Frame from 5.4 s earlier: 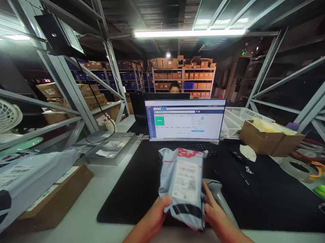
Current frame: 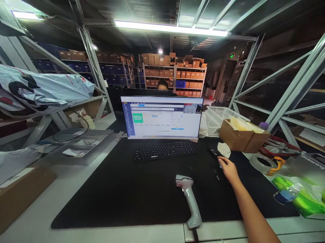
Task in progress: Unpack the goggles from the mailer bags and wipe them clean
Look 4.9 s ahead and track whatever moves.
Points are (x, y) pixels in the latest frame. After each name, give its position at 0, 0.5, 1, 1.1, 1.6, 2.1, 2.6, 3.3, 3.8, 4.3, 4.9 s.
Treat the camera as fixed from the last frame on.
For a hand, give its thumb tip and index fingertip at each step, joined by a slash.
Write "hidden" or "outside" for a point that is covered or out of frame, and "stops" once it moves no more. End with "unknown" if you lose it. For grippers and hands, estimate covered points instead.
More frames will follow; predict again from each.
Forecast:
small gray plastic mailer bag: hidden hidden hidden (130, 192) (128, 187) (131, 186) (134, 188) (133, 187) (133, 186) (135, 185) (129, 196)
gray barcode scanner: (189, 197) (189, 197) (188, 194) (188, 195) (244, 183) (247, 189) stops
black pen-shaped cutter: (192, 170) (192, 170) (192, 170) (192, 170) (192, 170) (192, 170) (193, 181) (142, 199) (143, 193) (199, 168) (193, 179)
right hand: (219, 159)/(217, 158) (220, 159)/(217, 158) (190, 202)/(190, 182) (189, 208)/(189, 185) (239, 192)/(254, 184) (213, 184)/(217, 178) (193, 189)/(195, 188) (150, 208)/(147, 196) (150, 199)/(156, 197) (203, 170)/(204, 167) (133, 194)/(137, 194)

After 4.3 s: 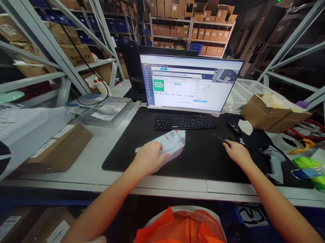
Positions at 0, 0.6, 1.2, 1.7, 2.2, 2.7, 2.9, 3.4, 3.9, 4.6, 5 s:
small gray plastic mailer bag: (165, 147) (162, 155) (171, 157) (168, 160) (173, 171) (174, 168) (171, 170) (168, 173) (164, 175) (168, 143) (170, 142)
black pen-shaped cutter: (221, 140) (215, 148) (215, 148) (215, 148) (215, 148) (215, 148) (215, 148) (215, 148) (215, 148) (215, 148) hidden
white goggles box: hidden hidden (177, 147) (175, 152) (175, 164) (175, 169) (170, 172) (168, 173) (165, 175) (171, 143) (179, 138)
left hand: (167, 151)/(161, 152) (171, 140)/(165, 145) (167, 148)/(170, 146) (170, 166)/(162, 168) (149, 163)/(145, 167) (169, 196)/(159, 192) (161, 193)/(150, 195) (153, 190)/(147, 190) (141, 191)/(145, 194) (161, 125)/(158, 132) (164, 123)/(164, 131)
right hand: (225, 142)/(225, 139) (165, 154)/(168, 154) (181, 162)/(183, 162) (170, 171)/(177, 173) (196, 185)/(201, 187) (170, 194)/(177, 194) (178, 198)/(187, 199) (178, 195)/(182, 198) (170, 197)/(145, 189) (171, 151)/(165, 130) (177, 144)/(175, 124)

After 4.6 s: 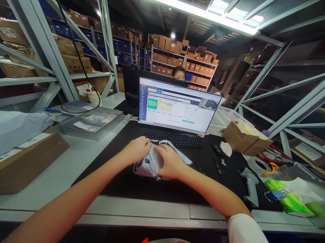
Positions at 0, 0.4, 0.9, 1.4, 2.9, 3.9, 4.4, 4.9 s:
small gray plastic mailer bag: (155, 161) (158, 160) (168, 160) (169, 159) (163, 167) (164, 161) (165, 164) (114, 155)
white goggles box: (158, 161) (166, 156) (169, 155) (180, 157) (185, 167) (188, 179) (189, 178) (204, 160)
left hand: (151, 142)/(146, 149) (154, 140)/(152, 148) (158, 148)/(159, 155) (163, 143)/(157, 150) (162, 154)/(163, 145) (179, 196)/(182, 160) (157, 168)/(163, 164) (104, 146)/(94, 145)
right hand: (158, 169)/(154, 147) (164, 162)/(164, 142) (164, 159)/(166, 141) (176, 167)/(180, 143) (191, 185)/(194, 157) (189, 194)/(192, 159) (194, 196)/(195, 161) (219, 155)/(210, 155)

